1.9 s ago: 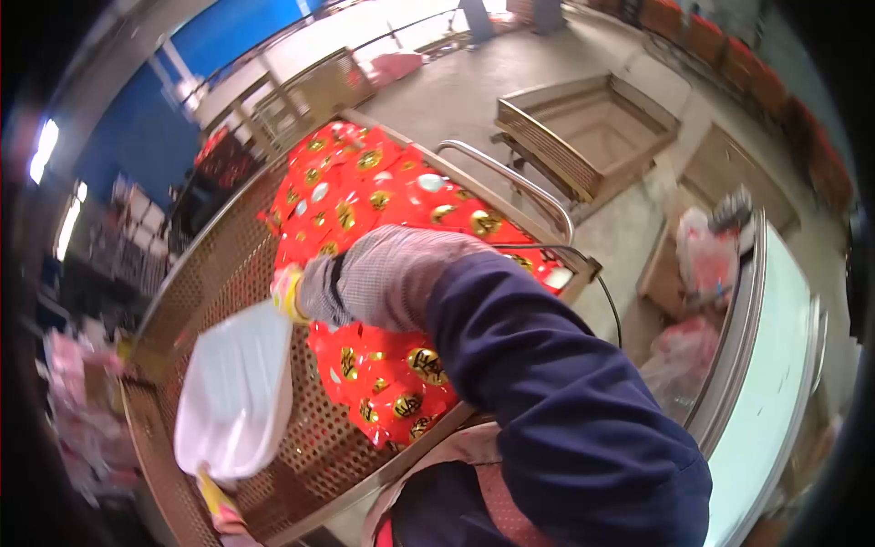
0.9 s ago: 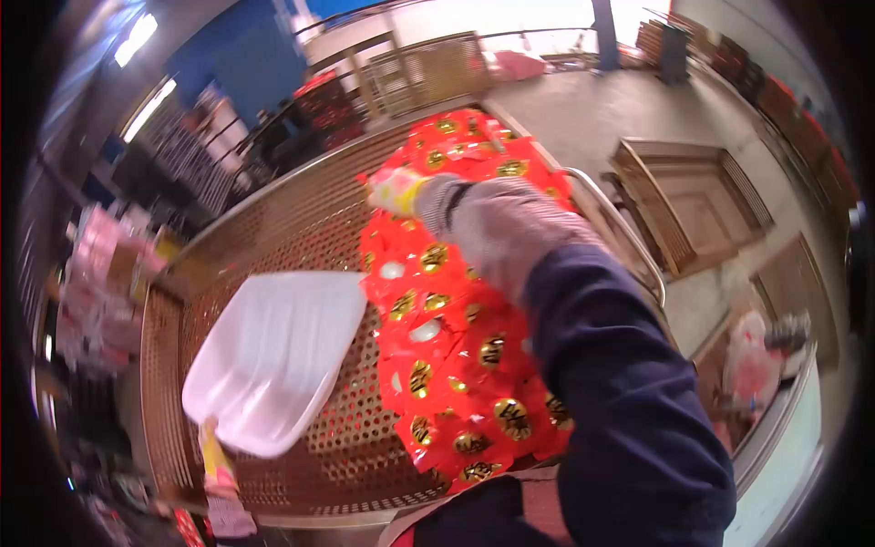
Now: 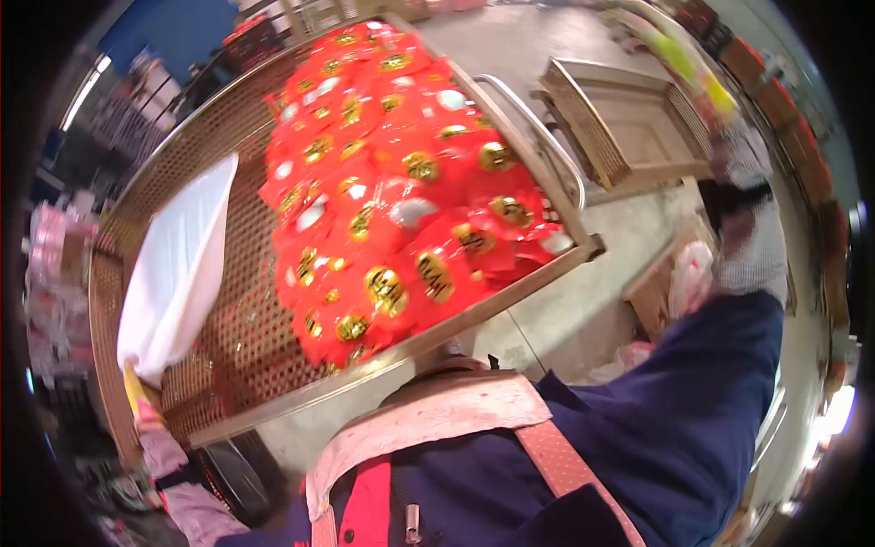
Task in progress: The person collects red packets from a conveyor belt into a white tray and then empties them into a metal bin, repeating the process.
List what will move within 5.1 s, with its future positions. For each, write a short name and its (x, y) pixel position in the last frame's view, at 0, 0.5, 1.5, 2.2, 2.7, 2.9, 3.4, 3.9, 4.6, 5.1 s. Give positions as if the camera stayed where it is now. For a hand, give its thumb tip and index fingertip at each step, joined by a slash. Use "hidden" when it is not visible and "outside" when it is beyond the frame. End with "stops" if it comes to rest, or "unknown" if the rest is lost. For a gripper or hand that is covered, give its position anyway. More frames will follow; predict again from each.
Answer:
white plastic scoop tray: (175, 269) (153, 417) outside outside outside outside outside outside outside outside
left hand: (132, 360)/(140, 351) (185, 486)/(179, 465) outside outside outside outside outside outside outside outside
right hand: (620, 17)/(605, 2) (654, 333)/(651, 311) outside outside outside outside outside outside outside outside

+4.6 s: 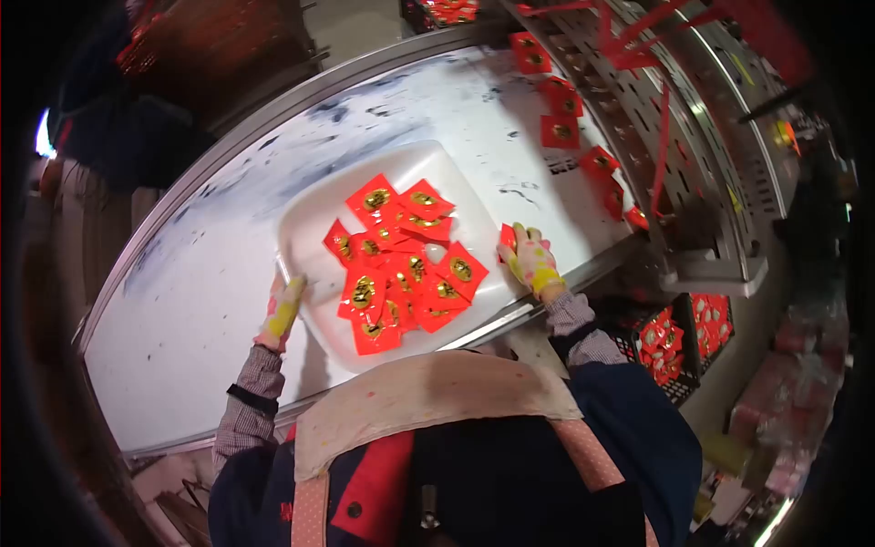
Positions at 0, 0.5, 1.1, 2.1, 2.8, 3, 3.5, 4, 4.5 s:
white plastic scoop tray: (394, 256) (397, 247) (444, 311) outside outside outside outside outside outside
bunch of red packets: (402, 265) (402, 258) (419, 294) hidden outside outside outside outside hidden
left hand: (302, 280)/(291, 257) (300, 271)/(305, 270) (287, 212)/(299, 183) unknown
right hand: (500, 247)/(520, 223) (503, 250)/(520, 228) (536, 405)/(558, 390) outside outside outside outside outside outside

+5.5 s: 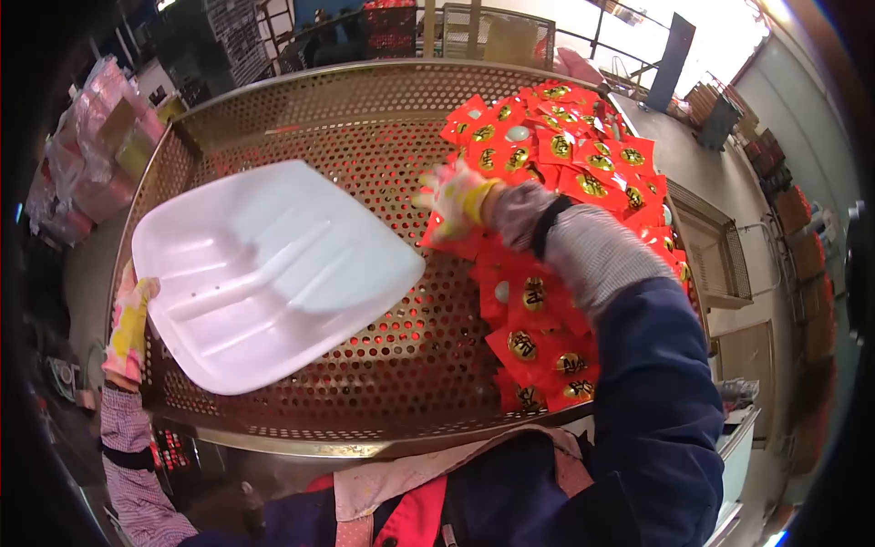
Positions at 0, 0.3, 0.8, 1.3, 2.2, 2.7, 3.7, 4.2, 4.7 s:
white plastic scoop tray: (267, 273) (234, 318) (255, 300) (255, 312) (248, 404) (215, 512) outside outside outside
left hand: (151, 284)/(150, 251) (112, 329)/(114, 286) (154, 352)/(144, 322) (149, 365)/(137, 339) (185, 455)/(176, 429) (220, 540)/(195, 511) outside outside outside
right hand: (431, 230)/(423, 195) (454, 228)/(452, 196) (587, 155)/(594, 140) (589, 105)/(590, 94) (457, 162)/(448, 147) (546, 143)/(535, 107) outside outside outside

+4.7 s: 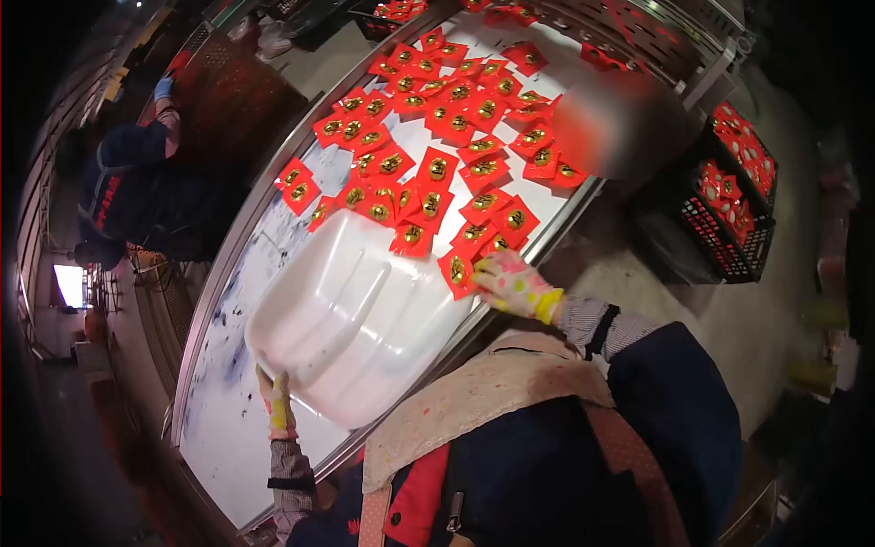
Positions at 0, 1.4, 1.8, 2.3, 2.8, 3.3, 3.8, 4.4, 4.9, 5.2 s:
white plastic scoop tray: (355, 317) (432, 283) (483, 267) (473, 284) (470, 263) (462, 247) (465, 251) (485, 239) (458, 265) (448, 269)
bunch of red packets: (458, 198) (476, 197) (510, 204) (496, 232) (470, 240) (466, 232) (469, 234) (491, 224) (467, 249) (454, 255)
left hand: (283, 372)/(263, 353) (367, 352)/(341, 338) (420, 360)/(391, 350) (419, 354)/(391, 343) (409, 324)/(382, 314) (407, 303)/(381, 294) (409, 313)/(406, 308) (428, 292)/(425, 285) (396, 301)/(395, 296) (386, 314)/(386, 311)
right hand: (484, 299)/(477, 279) (503, 112)/(503, 92) (546, 92)/(539, 88) (498, 161)/(482, 163) (479, 206)/(457, 191) (558, 224)/(544, 200) (542, 196)/(536, 163) (558, 177)/(558, 170) (543, 247)/(548, 215) (532, 249)/(536, 215)

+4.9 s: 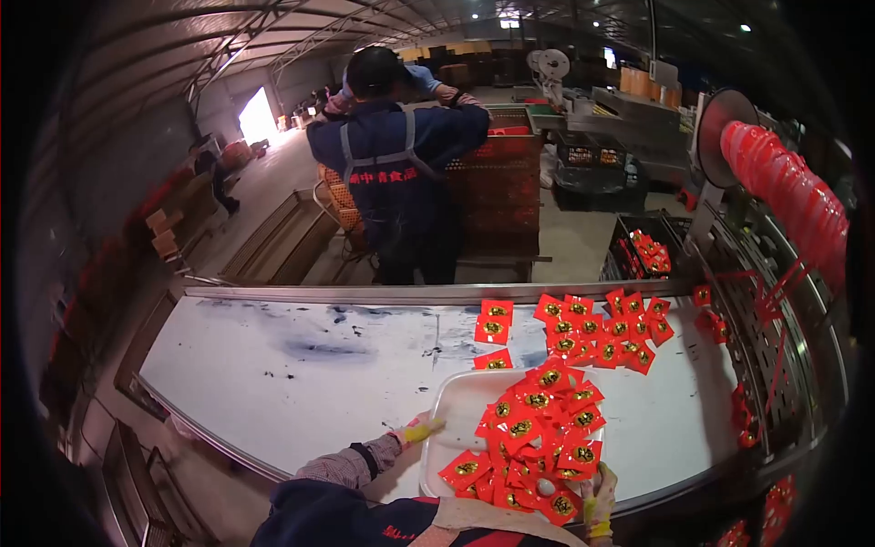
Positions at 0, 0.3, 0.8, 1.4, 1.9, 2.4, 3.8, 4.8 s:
white plastic scoop tray: (514, 444) (506, 441) (480, 443) (467, 459) (471, 459) (486, 451) (559, 420) hidden
bunch of red packets: (533, 440) (520, 436) (496, 438) (484, 452) (487, 451) (503, 443) (569, 415) hidden
left hand: (445, 423)/(446, 420) (429, 423)/(430, 421) (390, 434)/(387, 430) (368, 457)/(362, 453) (378, 457)/(372, 456) (408, 442)/(408, 439) (448, 285)/(467, 285) unknown
right hand: (583, 482)/(605, 464) (575, 478)/(598, 458) (548, 504)/(573, 472) (509, 509)/(512, 479) (533, 503)/(533, 483) (572, 478)/(592, 455) (626, 535)/(663, 514) unknown

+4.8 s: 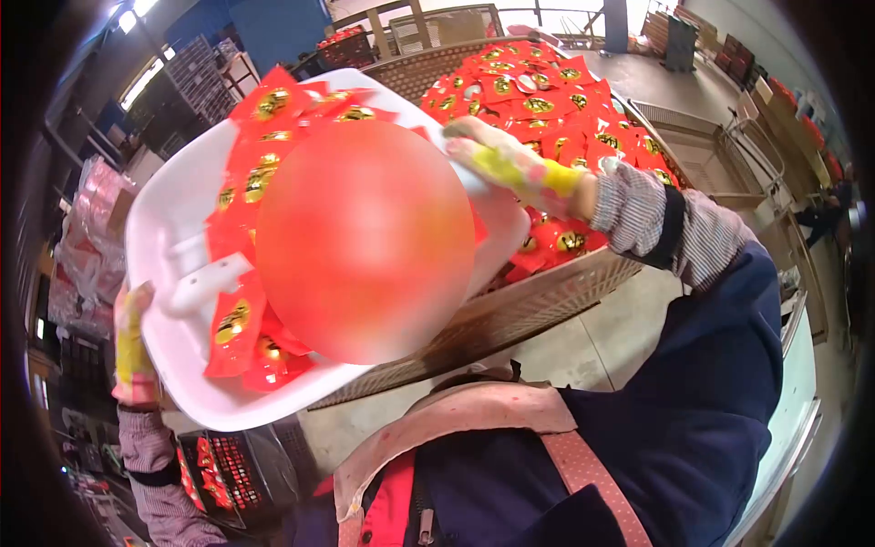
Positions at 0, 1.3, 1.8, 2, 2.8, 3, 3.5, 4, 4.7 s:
white plastic scoop tray: (317, 246) (275, 236) (229, 321) (235, 321) (257, 284) (252, 279) (240, 267) (234, 275) (206, 386)
bunch of red packets: (321, 226) (457, 243) (429, 286) (427, 293) (441, 299) (430, 291) (430, 291) (430, 291) hidden
left hand: (139, 287)/(150, 268) (176, 138)/(190, 136) (112, 328)/(121, 328) (110, 322)/(121, 310) (175, 352)/(194, 346) (174, 354)/(183, 346) (179, 365)/(172, 346) (177, 373)/(170, 359) (238, 501)/(207, 488)
right hand: (451, 146)/(447, 140) (499, 236)/(469, 208) (486, 299)/(451, 285) (379, 289)/(362, 268) (481, 295)/(453, 279) (447, 219)/(444, 188) (415, 236)/(396, 221) (438, 163)/(419, 150) (485, 275)/(476, 261)

